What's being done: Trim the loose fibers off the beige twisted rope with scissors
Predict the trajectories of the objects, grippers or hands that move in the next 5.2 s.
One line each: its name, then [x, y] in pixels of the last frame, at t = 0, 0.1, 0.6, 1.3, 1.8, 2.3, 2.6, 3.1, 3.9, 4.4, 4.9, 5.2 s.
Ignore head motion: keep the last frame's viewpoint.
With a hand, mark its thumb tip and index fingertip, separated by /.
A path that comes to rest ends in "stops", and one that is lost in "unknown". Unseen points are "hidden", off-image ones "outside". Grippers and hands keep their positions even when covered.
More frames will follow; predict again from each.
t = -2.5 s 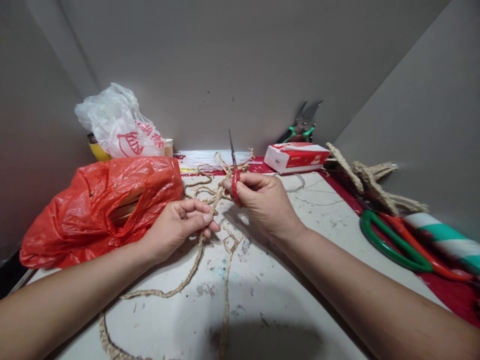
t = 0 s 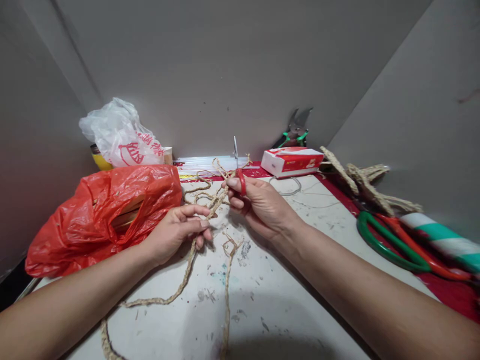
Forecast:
small red-handled scissors: [239, 171] [237, 172] [218, 186] [225, 178] [236, 176] [224, 177] [226, 177] [210, 202] [214, 201] [218, 200] [217, 200] [214, 205]
beige twisted rope: [213, 208] [212, 209] [207, 216] [201, 213] [209, 219] [214, 224] [213, 219] [193, 213] stops
left hand: [211, 223]/[211, 217] [212, 223]/[213, 216] [214, 224]/[208, 218] [205, 218]/[213, 206] [206, 232]/[225, 219] [214, 236]/[228, 228] [215, 231]/[220, 223] [198, 209]/[198, 202] [194, 205]/[193, 197] [193, 206]/[196, 197] stops
right hand: [227, 181]/[231, 191] [224, 182]/[231, 194] [208, 201]/[219, 213] [224, 196]/[237, 207] [223, 184]/[237, 198] [215, 190]/[234, 205] [216, 190]/[236, 205] [220, 214]/[233, 217] [221, 212]/[232, 217] [223, 208]/[234, 215] [223, 209]/[233, 213] [222, 216]/[235, 216]

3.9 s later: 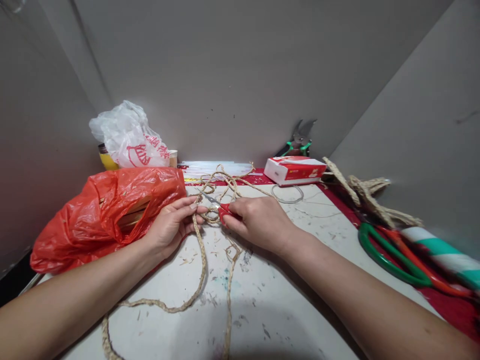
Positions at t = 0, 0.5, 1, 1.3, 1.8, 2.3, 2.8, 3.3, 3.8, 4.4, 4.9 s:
small red-handled scissors: [218, 205] [222, 204] [221, 204] [219, 209] [218, 206] [233, 185] [226, 189] [266, 167] [220, 207] [222, 210] [221, 206]
beige twisted rope: [195, 212] [197, 211] [197, 212] [198, 214] [200, 214] [210, 222] [212, 226] [227, 229] [199, 213] stops
left hand: [199, 208]/[198, 200] [198, 209]/[201, 200] [199, 210]/[202, 201] [200, 210]/[202, 203] [203, 212]/[205, 205] [209, 224]/[214, 219] [216, 226]/[221, 226] [225, 246]/[239, 242] [202, 214]/[212, 199] [202, 213]/[212, 197] [203, 215]/[209, 206]
right hand: [225, 216]/[236, 222] [228, 213]/[238, 220] [227, 213]/[237, 218] [226, 220]/[239, 221] [226, 218]/[238, 222] [227, 200]/[236, 211] [218, 201]/[229, 213] [247, 176]/[251, 184] [231, 218]/[235, 214] [230, 219]/[241, 224] [229, 217]/[240, 218]

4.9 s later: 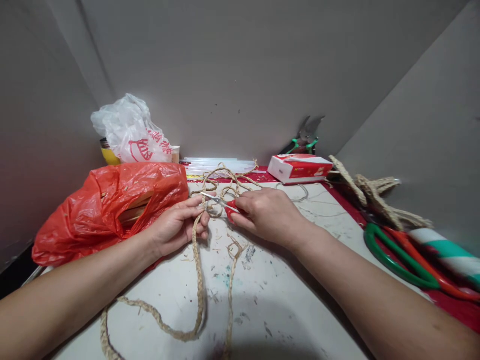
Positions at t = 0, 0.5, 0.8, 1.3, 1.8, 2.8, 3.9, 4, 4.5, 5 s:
small red-handled scissors: [223, 203] [223, 208] [223, 203] [226, 202] [228, 195] [231, 185] [221, 205] stops
beige twisted rope: [203, 210] [203, 209] [203, 210] [204, 210] [205, 209] [221, 218] [199, 203] stops
left hand: [205, 211]/[212, 202] [204, 210]/[213, 197] [206, 211]/[213, 197] [205, 211]/[213, 194] [207, 211]/[217, 196] [223, 226]/[230, 225] [204, 204]/[202, 198] stops
right hand: [231, 214]/[242, 215] [230, 217]/[242, 219] [231, 215]/[244, 216] [232, 212]/[244, 216] [234, 206]/[244, 216] [221, 199]/[227, 210] [228, 216]/[238, 214] [228, 216]/[240, 218] [227, 217]/[239, 223] [226, 218]/[237, 224]

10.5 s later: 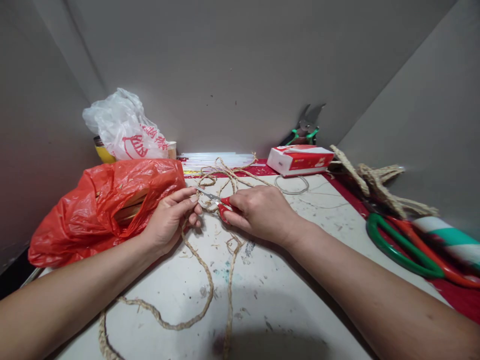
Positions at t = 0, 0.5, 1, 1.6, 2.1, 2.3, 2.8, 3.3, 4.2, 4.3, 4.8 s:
small red-handled scissors: [217, 201] [219, 200] [223, 195] [248, 167] [233, 174] [229, 177] [224, 184] [219, 193] [217, 201] stops
beige twisted rope: [197, 196] [197, 197] [195, 196] [215, 207] [223, 212] [222, 214] [225, 221] [202, 197] [198, 194] stops
left hand: [201, 200]/[199, 193] [201, 200]/[200, 196] [199, 200]/[192, 199] [214, 218]/[221, 201] [221, 221]/[229, 211] [220, 220]/[226, 222] [227, 232]/[240, 230] [204, 203]/[216, 201] [204, 200]/[203, 207] [202, 200]/[205, 203] [202, 201]/[200, 209]
right hand: [223, 212]/[236, 213] [226, 209]/[237, 213] [229, 202]/[240, 209] [233, 173]/[232, 186] [227, 189]/[231, 199] [225, 193]/[225, 202] [219, 197]/[230, 206] [227, 207]/[239, 212] [226, 214]/[238, 214] [226, 213]/[238, 214] [226, 213]/[234, 207]

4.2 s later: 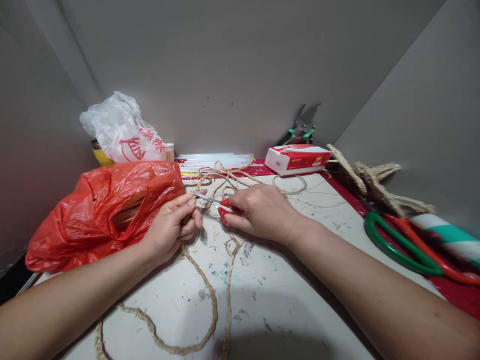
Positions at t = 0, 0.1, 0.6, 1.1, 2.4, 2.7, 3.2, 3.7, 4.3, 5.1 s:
small red-handled scissors: [215, 202] [215, 202] [215, 200] [213, 203] [220, 196] [237, 172] [227, 184] [240, 168] [230, 176] [236, 175]
beige twisted rope: [195, 196] [195, 196] [196, 196] [194, 196] [197, 197] [208, 199] [227, 217] [220, 210] [218, 214] [218, 214]
left hand: [201, 202]/[201, 209] [200, 202]/[202, 205] [200, 203]/[198, 210] [199, 202]/[202, 201] [200, 204]/[208, 195] [205, 208]/[212, 197] [210, 235]/[227, 221] [218, 222]/[223, 213] [222, 225]/[219, 229] [220, 225]/[216, 232]
right hand: [224, 215]/[236, 215] [224, 214]/[236, 215] [224, 214]/[232, 209] [221, 215]/[234, 213] [226, 204]/[239, 213] [225, 181]/[233, 199] [217, 192]/[229, 201] [224, 182]/[235, 195] [218, 192]/[229, 203] [220, 190]/[230, 200]

